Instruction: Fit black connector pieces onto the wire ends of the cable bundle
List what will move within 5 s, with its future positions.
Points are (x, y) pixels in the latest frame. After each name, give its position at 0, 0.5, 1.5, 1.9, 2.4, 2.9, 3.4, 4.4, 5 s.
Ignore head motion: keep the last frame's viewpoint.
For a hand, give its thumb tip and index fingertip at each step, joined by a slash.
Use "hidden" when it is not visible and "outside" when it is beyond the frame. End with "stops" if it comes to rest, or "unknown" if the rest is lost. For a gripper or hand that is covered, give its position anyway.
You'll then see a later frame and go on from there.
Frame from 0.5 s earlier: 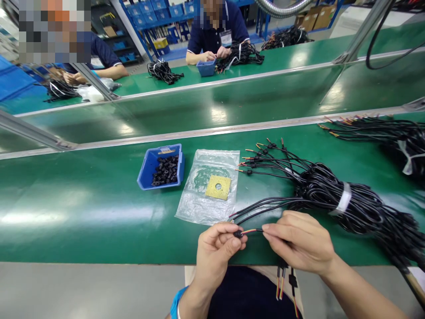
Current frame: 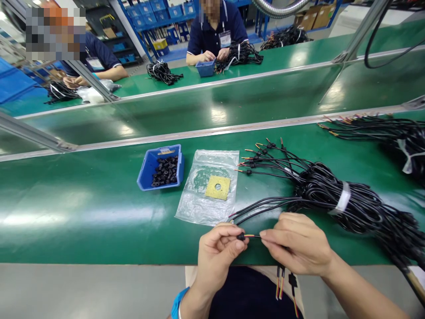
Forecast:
small black connector piece: (240, 237) (253, 236) (257, 239) (259, 240) (260, 239) (258, 239) (260, 240) hidden hidden
black cable with colored wire ends: hidden hidden hidden hidden hidden hidden hidden (240, 240) (245, 248)
left hand: (245, 244)/(240, 235) (259, 243)/(254, 235) (260, 243)/(260, 238) (264, 245)/(264, 240) (264, 245)/(264, 237) (267, 249)/(258, 228) (264, 246)/(261, 242) (191, 226)/(198, 227) (163, 169)/(168, 166)
right hand: (268, 237)/(261, 238) (267, 235)/(263, 237) (267, 237)/(265, 243) (267, 239)/(269, 251) (266, 237)/(266, 245) (265, 236)/(263, 242) (265, 237)/(266, 246) (253, 227)/(242, 228) (248, 237)/(247, 237)

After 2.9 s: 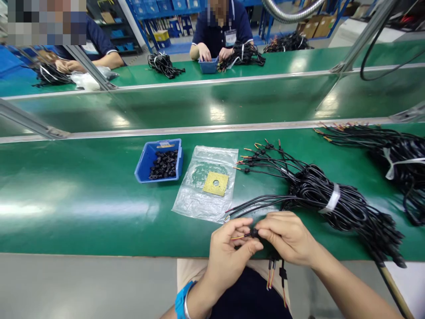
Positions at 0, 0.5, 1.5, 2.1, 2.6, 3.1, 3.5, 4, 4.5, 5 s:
small black connector piece: hidden hidden hidden hidden (200, 191) (208, 197) (215, 203) (209, 229) stops
black cable with colored wire ends: hidden hidden (237, 233) (241, 241) (243, 237) (244, 237) (239, 243) (228, 235) stops
left hand: (262, 242)/(254, 222) (258, 239)/(256, 236) (192, 217)/(198, 218) (162, 162)/(168, 160) (204, 196)/(199, 187) (221, 189)/(231, 183) (219, 206)/(218, 196) (212, 235)/(209, 224) stops
right hand: (261, 229)/(258, 236) (260, 231)/(261, 239) (250, 221)/(239, 222) (244, 231)/(243, 231) (245, 230)/(246, 229) (247, 230)/(245, 230) (246, 239)/(238, 235) (231, 235)/(224, 231) (232, 238)/(226, 236) (231, 235)/(226, 235)

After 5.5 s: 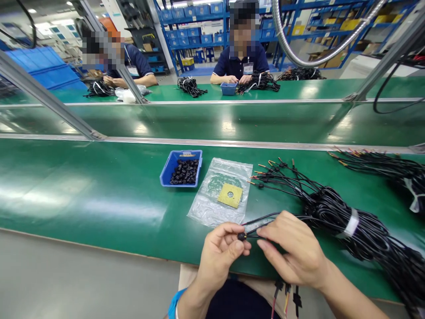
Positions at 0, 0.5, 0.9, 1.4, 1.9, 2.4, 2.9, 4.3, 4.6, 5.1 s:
small black connector piece: (242, 237) (251, 246) (254, 245) (253, 239) (255, 242) (257, 243) (257, 240) (269, 246) (278, 256) hidden
black cable with colored wire ends: (254, 236) (258, 245) (259, 245) (258, 239) (259, 241) (260, 242) (261, 240) (265, 247) (269, 259) hidden
left hand: (243, 243)/(243, 230) (256, 247)/(254, 241) (258, 249)/(260, 243) (259, 241)/(257, 237) (261, 245)/(261, 240) (262, 248)/(262, 242) (264, 248)/(256, 230) (257, 249)/(254, 234) (246, 244)/(257, 235) (280, 301)/(292, 295)
right hand: (261, 241)/(255, 236) (264, 242)/(261, 247) (262, 246)/(264, 258) (265, 239)/(260, 243) (264, 242)/(263, 252) (266, 240)/(265, 250) (267, 237)/(262, 243) (272, 245)/(271, 251) (281, 254)/(278, 261) (256, 226)/(258, 235)

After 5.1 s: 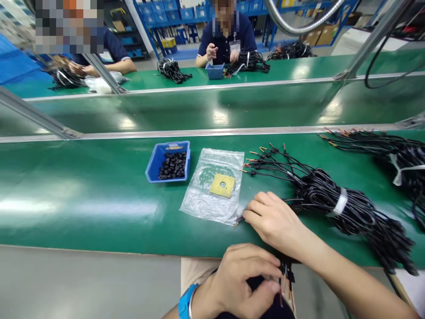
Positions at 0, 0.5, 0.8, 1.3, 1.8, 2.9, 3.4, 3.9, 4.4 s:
small black connector piece: hidden hidden hidden (200, 177) hidden (241, 222) (245, 225) stops
black cable with colored wire ends: (242, 219) (244, 245) (241, 238) (246, 240) (248, 236) (247, 222) (250, 223) (259, 224) (254, 223)
left hand: (273, 284)/(285, 277) (169, 164)/(175, 161) (181, 159)/(184, 155) (202, 178)/(200, 173) (228, 189)/(238, 180) (245, 228)/(240, 218) (246, 230)/(242, 223) (248, 228)/(242, 219) (249, 227)/(247, 218)
right hand: (249, 214)/(252, 222) (243, 245)/(240, 241) (245, 238)/(239, 237) (250, 245)/(240, 238) (251, 234)/(252, 242) (252, 221)/(250, 226) (253, 223)/(252, 229) (266, 227)/(261, 226) (261, 225)/(253, 223)

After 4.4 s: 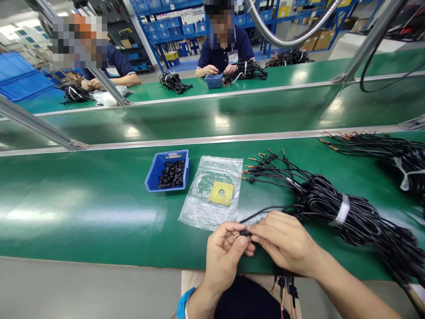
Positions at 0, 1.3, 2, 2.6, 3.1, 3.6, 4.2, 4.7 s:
small black connector piece: (244, 233) (247, 237) (249, 235) (252, 240) (251, 236) (252, 239) (263, 245) (272, 258)
black cable with colored wire ends: (252, 234) (252, 237) (254, 234) (254, 239) (246, 237) (246, 241) (267, 244) (264, 265)
left hand: (246, 238)/(245, 228) (253, 242)/(250, 233) (255, 240)/(252, 233) (260, 246)/(258, 235) (254, 243)/(245, 226) (256, 244)/(243, 229) (256, 250)/(258, 247) (247, 248)/(254, 240)
right hand: (258, 236)/(250, 234) (259, 238)/(258, 246) (259, 234)/(256, 238) (258, 238)/(258, 247) (259, 233)/(257, 238) (257, 238)/(259, 245) (269, 242)/(266, 243) (280, 247)/(270, 257)

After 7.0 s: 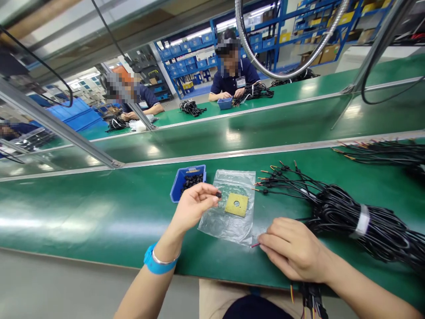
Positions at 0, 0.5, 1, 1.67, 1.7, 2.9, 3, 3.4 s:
small black connector piece: (218, 194) (243, 203) (249, 235) (258, 240) (258, 240) (268, 245) stops
black cable with colored wire ends: (260, 244) (261, 245) (264, 238) (262, 239) (262, 239) (272, 243) stops
left hand: (219, 198)/(220, 193) (240, 206)/(249, 199) (252, 240)/(248, 230) (260, 247)/(256, 237) (260, 247)/(256, 238) (272, 249)/(266, 244) (273, 250)/(268, 245) (275, 249)/(272, 246)
right hand: (266, 246)/(260, 246) (266, 244)/(261, 246) (270, 238)/(263, 238) (267, 239)/(263, 242) (267, 239)/(263, 242) (277, 243)/(275, 250) (277, 244)/(276, 253) (277, 244)/(283, 259)

